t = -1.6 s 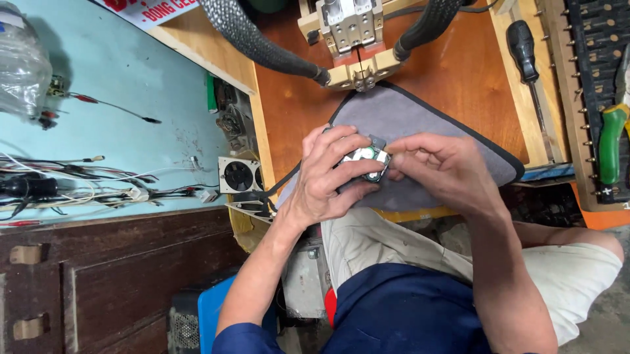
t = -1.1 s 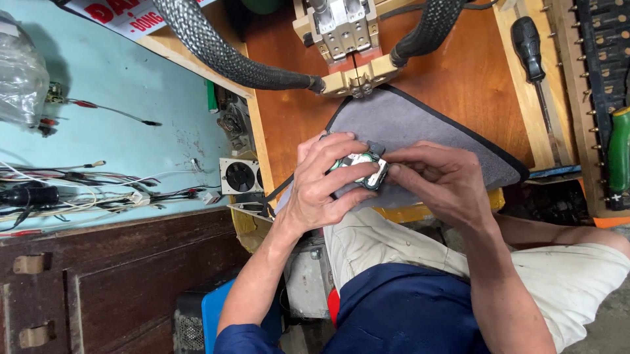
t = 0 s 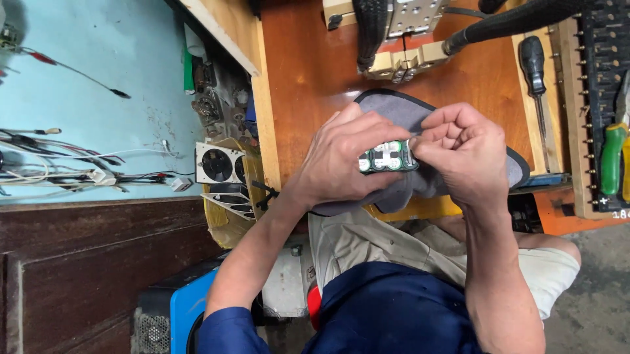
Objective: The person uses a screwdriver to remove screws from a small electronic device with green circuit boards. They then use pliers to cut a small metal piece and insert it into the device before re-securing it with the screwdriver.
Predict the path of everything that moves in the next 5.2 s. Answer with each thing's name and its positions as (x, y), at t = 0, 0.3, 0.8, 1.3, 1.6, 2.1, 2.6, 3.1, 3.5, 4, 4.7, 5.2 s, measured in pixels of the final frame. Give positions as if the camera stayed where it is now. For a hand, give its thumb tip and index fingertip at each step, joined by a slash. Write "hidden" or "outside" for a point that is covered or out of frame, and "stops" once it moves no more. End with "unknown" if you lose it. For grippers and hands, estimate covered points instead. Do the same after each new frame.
black battery pack with green-rimmed cells: (379, 157) (381, 159) (382, 156) (373, 144) (373, 143) (372, 144) (371, 146) (370, 147) (368, 146) (369, 146) (372, 115) (372, 106)
black-handled screwdriver: (537, 93) (537, 93) (537, 93) (534, 94) (532, 85) (521, 85) (582, 132) (477, 161) (438, 186) (433, 182) (431, 143) (429, 133)
grey cloth with black trim: (413, 152) (413, 155) (413, 155) (413, 155) (413, 155) (413, 155) (413, 155) (413, 155) (413, 155) (413, 155) (392, 151) (391, 146)
left hand: (404, 169)/(411, 139) (401, 166)/(410, 142) (398, 161)/(405, 139) (389, 149)/(391, 120) (390, 153)/(392, 123) (390, 155)/(394, 125) (389, 158)/(391, 127) (395, 163)/(397, 123) (394, 160)/(397, 121) (389, 159)/(391, 122) (392, 131)/(384, 92) (393, 124)/(383, 92)
right hand: (414, 142)/(423, 128) (412, 141)/(427, 132) (553, 110)/(550, 109) (529, 109)/(550, 117) (531, 103)/(548, 100) (528, 110)/(544, 98) (529, 116)/(550, 125) (419, 137)/(438, 147) (404, 153)/(420, 167) (402, 153)/(416, 165) (404, 116)/(415, 125) (399, 105)/(410, 114)

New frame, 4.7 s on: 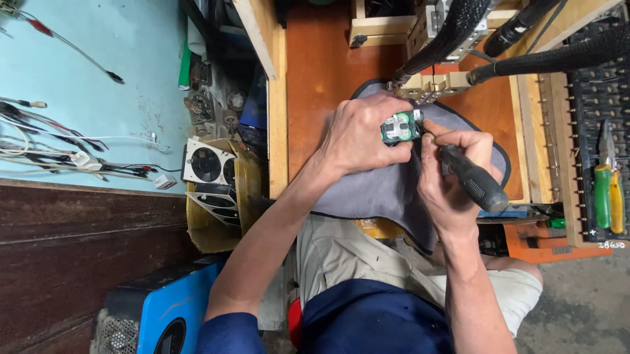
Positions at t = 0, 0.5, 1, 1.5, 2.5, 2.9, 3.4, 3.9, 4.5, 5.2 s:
black battery pack with green-rimmed cells: (396, 129) (394, 121) (392, 117) (388, 115) (392, 116) stops
black-handled screwdriver: (455, 159) (452, 150) (444, 149) (443, 150) (439, 148) (439, 148) (441, 148) (440, 147) (441, 148) (455, 144)
left hand: (414, 145)/(410, 109) (414, 140)/(406, 109) (409, 135)/(397, 110) (403, 131)/(394, 107) (398, 131)/(408, 101) (400, 129)/(404, 104) (401, 129)/(406, 100) stops
right hand: (432, 132)/(442, 141) (428, 122)/(438, 130) (428, 123)/(438, 131) (424, 124)/(435, 131) (418, 123)/(432, 135) (419, 123)/(433, 134) (419, 121)/(434, 134) (416, 123)/(434, 135) (420, 122)/(434, 134) (429, 124)/(447, 132)

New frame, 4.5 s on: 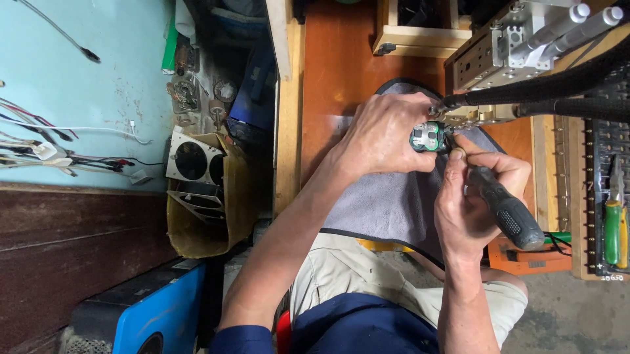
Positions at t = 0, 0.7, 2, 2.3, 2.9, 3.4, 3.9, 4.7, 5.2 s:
black-handled screwdriver: (482, 181) (500, 180) (537, 195) stops
left hand: (431, 152)/(439, 121) (431, 155)/(442, 119) (444, 162)/(431, 122) (429, 156)/(417, 131) (436, 154)/(431, 132) (443, 156)/(429, 132) (434, 156)/(418, 137) (445, 155)/(434, 132) (439, 155)/(428, 132)
right hand: (461, 151)/(475, 165) (472, 155)/(491, 164) (514, 167)/(525, 176) (510, 165)/(520, 172) stops

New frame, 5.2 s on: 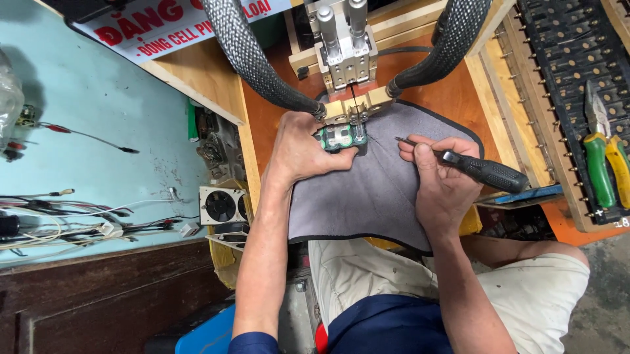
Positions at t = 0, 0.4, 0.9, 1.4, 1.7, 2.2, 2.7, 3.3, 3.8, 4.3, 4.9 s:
black battery pack with green-rimmed cells: (337, 138) (335, 152) (334, 173) (336, 166) (337, 167) (341, 164) (333, 181) (308, 194) (379, 186) (390, 165) (394, 171)
black-handled screwdriver: (458, 159) (460, 158) (459, 161) (459, 160) (460, 161) (431, 196) (457, 160) (480, 147) (488, 151) (494, 154) (517, 179)
grey cloth with black trim: (373, 173) (375, 177) (375, 181) (373, 178) (376, 180) (378, 180) (377, 184) (390, 171) stops
left hand: (355, 150)/(335, 134) (357, 167)/(353, 134) (358, 179)/(361, 156) (357, 178)/(365, 167) (359, 177)/(364, 164) (363, 167)/(346, 131) (329, 197)/(362, 161) (308, 195)/(314, 143) (383, 167)/(350, 156) (353, 145)/(359, 148) (371, 205)/(370, 155)
right hand: (423, 140)/(432, 143) (426, 140)/(435, 143) (426, 142)/(437, 144) (426, 142)/(435, 145) (427, 143)/(437, 146) (396, 175)/(412, 181) (427, 152)/(434, 147) (449, 143)/(443, 145) (458, 144)/(451, 145) (468, 142)/(466, 141) (483, 155)/(495, 155)

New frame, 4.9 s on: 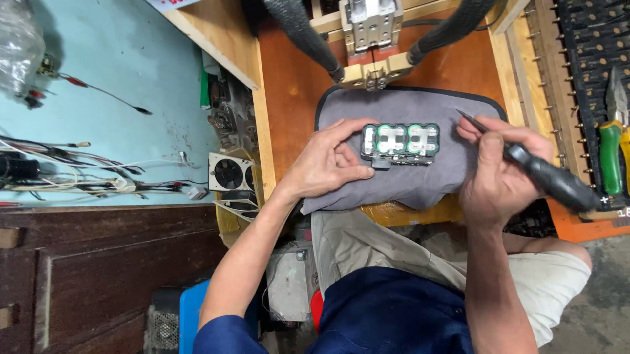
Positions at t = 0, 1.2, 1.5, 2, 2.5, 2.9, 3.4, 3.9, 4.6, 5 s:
black battery pack with green-rimmed cells: (401, 143) (400, 124) (400, 123) (397, 122) (395, 123) (396, 123) (406, 108) (404, 97) stops
black-handled screwdriver: (521, 156) (387, 185) (392, 183) (391, 180) (396, 173) (394, 174) (398, 155) (392, 143) stops
grey cloth with black trim: (402, 149) (402, 149) (402, 149) (402, 149) (402, 149) (402, 149) (401, 135) (397, 129) (391, 129) (391, 129)
left hand: (375, 175)/(379, 125) (374, 156)/(371, 114) (372, 155)/(369, 115) (375, 155)/(369, 111) (372, 155)/(370, 112) (372, 156)/(370, 116) (374, 137)/(376, 102) (374, 125)/(378, 93) (369, 125)/(374, 90) (367, 125)/(371, 89)
right hand: (491, 130)/(503, 132) (365, 153)/(366, 161) (364, 152)/(368, 159) (368, 155)/(372, 161) (376, 147)/(376, 155) (381, 148)/(379, 157) (384, 131)/(382, 139) (378, 122)/(376, 125) stops

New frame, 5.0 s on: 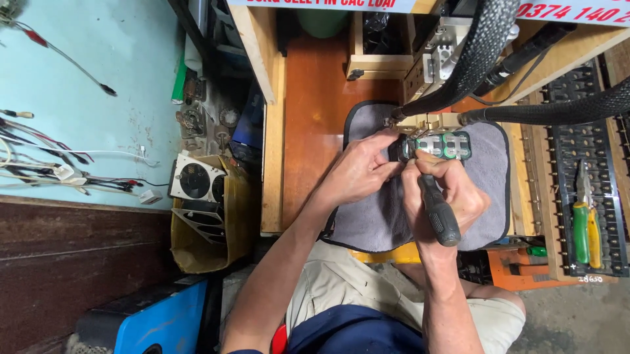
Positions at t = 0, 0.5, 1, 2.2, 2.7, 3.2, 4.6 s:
black-handled screwdriver: (429, 189) (429, 188) (429, 187) (429, 187) (432, 189) (527, 217) (493, 191)
grey cloth with black trim: (422, 175) (422, 175) (422, 175) (422, 175) (422, 175) (422, 175) (431, 185)
left hand: (391, 165)/(400, 132) (393, 164)/(403, 133) (393, 165)/(402, 133) (395, 165)/(403, 133) (398, 166)/(405, 133) (402, 171)/(409, 142) (402, 171)/(399, 136)
right hand: (422, 166)/(420, 170) (421, 165)/(419, 166) (420, 163)/(419, 166) (421, 164)/(419, 166) (421, 164)/(421, 166) (516, 180)/(524, 198) (464, 168)/(472, 183)

